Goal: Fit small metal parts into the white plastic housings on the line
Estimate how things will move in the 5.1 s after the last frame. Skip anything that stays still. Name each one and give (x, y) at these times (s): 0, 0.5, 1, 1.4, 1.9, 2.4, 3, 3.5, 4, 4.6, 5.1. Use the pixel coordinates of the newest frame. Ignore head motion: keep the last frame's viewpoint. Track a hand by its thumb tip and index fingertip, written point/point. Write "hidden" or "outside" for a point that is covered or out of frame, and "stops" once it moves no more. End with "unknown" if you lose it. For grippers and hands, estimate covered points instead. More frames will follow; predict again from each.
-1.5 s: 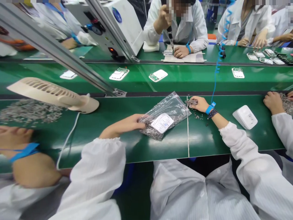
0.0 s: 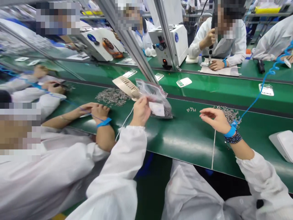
clear plastic bag of metal parts: (155, 101) (152, 88) stops
white plastic housing: (283, 145) (283, 145) (283, 145) (279, 143) (219, 147) (214, 142) (214, 143) (212, 142) (211, 143) (193, 139) (136, 119)
left hand: (148, 96)/(149, 100) (146, 81)/(143, 84) unknown
right hand: (201, 117)/(198, 114) (228, 123)/(226, 121) (264, 131)/(263, 128) (268, 148)/(278, 135) (226, 138)/(225, 134) (227, 136)/(226, 138) (212, 138)/(211, 139) (211, 137)/(211, 139) (211, 141)/(211, 142) (235, 131)/(230, 131) (239, 131)/(236, 130)

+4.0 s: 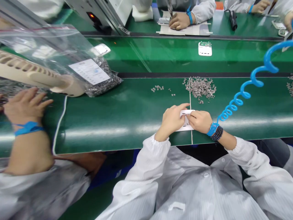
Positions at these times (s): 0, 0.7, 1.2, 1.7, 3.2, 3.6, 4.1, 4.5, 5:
white plastic housing: (186, 120) (164, 121) (70, 117) (64, 111) stops
left hand: (182, 115)/(189, 105) (164, 132)/(161, 118) (73, 121)/(64, 117) (159, 93)/(152, 84) (198, 96)/(198, 86) stops
right hand: (188, 118)/(188, 120) (210, 102)/(206, 103) (214, 101)/(211, 100) (222, 92)/(223, 84) (200, 96)/(202, 85) (201, 95)/(203, 83) (200, 96)/(202, 84) (208, 96)/(209, 82) (204, 95)/(206, 80)

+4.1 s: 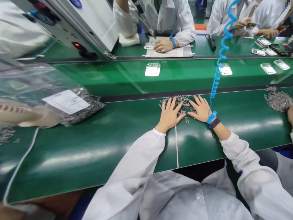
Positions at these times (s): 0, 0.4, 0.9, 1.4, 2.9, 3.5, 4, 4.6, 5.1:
pile of small metal parts: (183, 105) (184, 104) (186, 104) (183, 105) (185, 108) (184, 108) (184, 108) (184, 107) (188, 109)
right hand: (187, 113)/(189, 101) (194, 112)/(195, 99) (191, 111)/(192, 97) (193, 114)/(194, 100) (185, 111)/(186, 97) (186, 110)/(186, 101) (187, 108)/(187, 101) (187, 109)/(189, 97) (200, 103)/(202, 90)

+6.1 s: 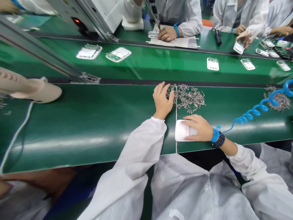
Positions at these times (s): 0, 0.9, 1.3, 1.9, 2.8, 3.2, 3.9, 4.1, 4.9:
white plastic housing: (187, 130) (184, 124) (185, 123) (184, 123) (184, 124) (151, 131) (58, 119) stops
white plastic housing: hidden hidden hidden (256, 116) (256, 116) (252, 116) (200, 128) (188, 128) (185, 124)
left hand: (172, 91)/(170, 85) (175, 119)/(178, 112) (181, 122)/(184, 110) (180, 119)/(183, 109) (179, 127)/(177, 112) (145, 142)/(137, 132) (147, 122)/(140, 112) (170, 113)/(171, 108) (179, 108)/(180, 108)
right hand: (185, 135)/(182, 121) (187, 110)/(186, 110) (183, 117)/(181, 119) (183, 118)/(182, 120) (204, 109)/(199, 108) (244, 109)/(255, 100) (196, 137)/(190, 121) (183, 141)/(177, 123) (181, 138)/(176, 121)

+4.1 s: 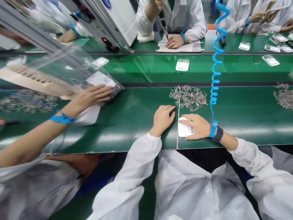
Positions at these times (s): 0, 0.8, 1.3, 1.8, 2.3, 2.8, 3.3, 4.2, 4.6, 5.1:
white plastic housing: (189, 126) (187, 123) (189, 121) (193, 122) (193, 122) (191, 122) (191, 122) (190, 122) (192, 121) (178, 122)
left hand: (174, 113)/(175, 108) (182, 108)/(183, 108) (185, 109)/(184, 110) (194, 117)/(196, 109) (190, 119)/(195, 108) (190, 117)/(194, 108) (190, 117)/(194, 105) (190, 117)/(194, 106) (190, 124)/(189, 110) (174, 131)/(167, 117)
right hand: (185, 139)/(179, 122) (183, 136)/(178, 119) (187, 112)/(186, 107) (195, 117)/(191, 118) (193, 118)/(190, 119) (194, 117)/(193, 119) (194, 118)/(195, 121) (193, 120)/(192, 121) (207, 109)/(203, 109) (251, 102)/(262, 93)

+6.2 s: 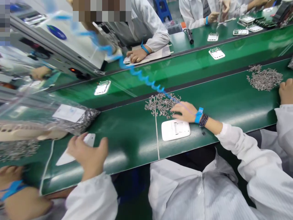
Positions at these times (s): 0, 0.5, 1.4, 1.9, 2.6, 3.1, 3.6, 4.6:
white plastic housing: (176, 129) (178, 128) (180, 128) (180, 128) (180, 128) (178, 128) (177, 128) (64, 157)
left hand: (110, 136)/(94, 130) (175, 128)/(174, 117) (177, 126)/(179, 116) (176, 125)/(178, 115) (176, 125)/(178, 114) (175, 124)/(179, 114) (180, 139)/(177, 119) (102, 131)/(87, 124)
right hand: (174, 115)/(171, 113) (181, 97)/(181, 98) (178, 123)/(177, 125) (179, 123)/(179, 125) (181, 123)/(180, 124) (180, 124)/(181, 127) (190, 112)/(187, 113) (207, 99)/(208, 95)

